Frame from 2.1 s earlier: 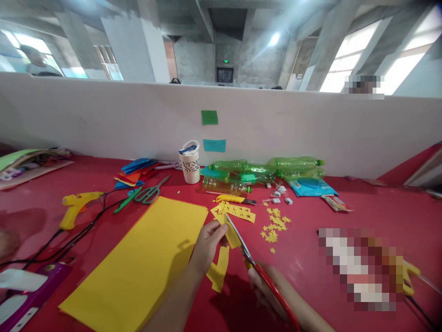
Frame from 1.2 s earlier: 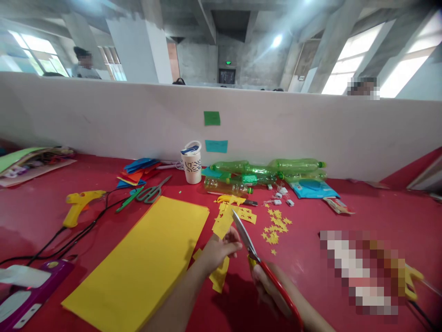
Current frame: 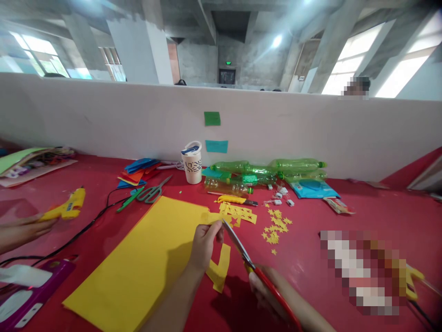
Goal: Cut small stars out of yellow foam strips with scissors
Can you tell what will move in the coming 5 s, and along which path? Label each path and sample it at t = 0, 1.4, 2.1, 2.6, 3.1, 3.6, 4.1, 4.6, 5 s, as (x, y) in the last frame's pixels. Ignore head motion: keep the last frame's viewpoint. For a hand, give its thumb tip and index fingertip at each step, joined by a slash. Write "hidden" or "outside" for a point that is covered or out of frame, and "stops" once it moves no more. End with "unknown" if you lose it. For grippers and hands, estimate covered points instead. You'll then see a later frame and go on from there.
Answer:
left hand: (220, 222)/(224, 237) (221, 222)/(225, 237) (220, 222)/(224, 231) (222, 221)/(222, 225) (220, 222)/(221, 229) (224, 222)/(227, 228) (227, 223)/(228, 237) stops

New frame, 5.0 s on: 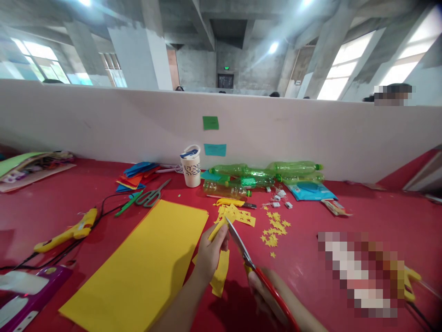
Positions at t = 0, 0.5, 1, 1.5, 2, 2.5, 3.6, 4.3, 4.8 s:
yellow foam strip with star cutouts: (218, 227) (216, 224) (213, 219) (214, 218) (215, 216) (217, 216) (218, 219) (219, 220) (216, 223)
left hand: (226, 227)/(228, 240) (222, 226)/(227, 234) (216, 223)/(217, 231) (216, 223)/(216, 233) (218, 224)/(219, 233) (219, 226)/(220, 233) (218, 227)/(216, 235) (217, 227)/(216, 235) (220, 229)/(222, 239)

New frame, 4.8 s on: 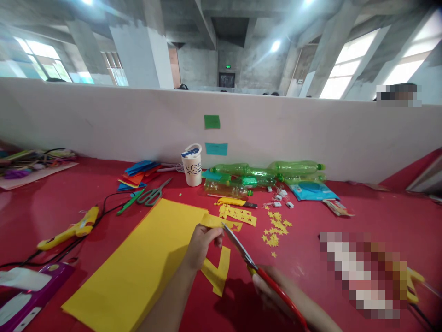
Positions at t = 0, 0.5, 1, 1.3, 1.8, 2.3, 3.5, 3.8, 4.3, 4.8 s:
yellow foam strip with star cutouts: (218, 222) (220, 224) (219, 224) (219, 224) (220, 220) (219, 217) (220, 217) (224, 215) (229, 219) (229, 219)

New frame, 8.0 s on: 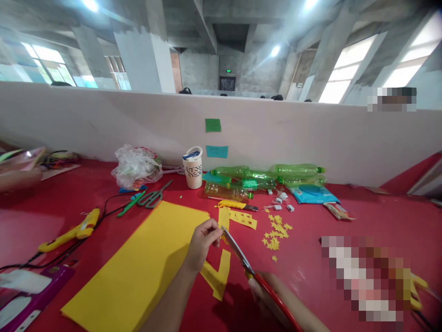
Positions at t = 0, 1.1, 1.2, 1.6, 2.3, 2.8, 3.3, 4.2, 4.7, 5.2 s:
yellow foam strip with star cutouts: (224, 220) (225, 220) (225, 220) (228, 226) (230, 229) (227, 228) (226, 228) (224, 225) stops
right hand: (247, 279)/(259, 298) (247, 283)/(261, 296) (248, 280)/(261, 296) (254, 280)/(264, 298) (251, 276)/(261, 292) (252, 279)/(263, 296) (252, 284)/(264, 297) stops

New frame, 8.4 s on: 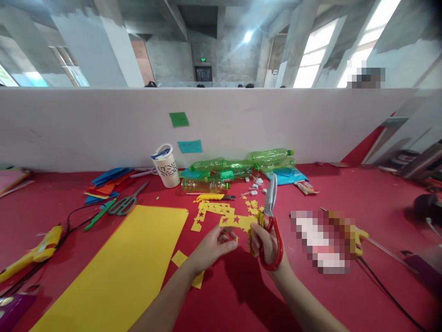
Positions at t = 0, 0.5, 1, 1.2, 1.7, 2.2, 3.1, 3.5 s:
red-handled scissors: (269, 224) (243, 233) (227, 254) stops
yellow foam strip with star cutouts: (238, 222) (215, 244) (182, 227) (186, 230) stops
left hand: (235, 242)/(235, 231) (221, 243)/(224, 253) (189, 224)/(194, 227) (194, 226)/(198, 234) (196, 227)/(199, 236) stops
right hand: (252, 224)/(258, 241) (232, 239)/(237, 252) (221, 272)/(235, 271) (221, 273)/(235, 273) (221, 263)/(233, 274) stops

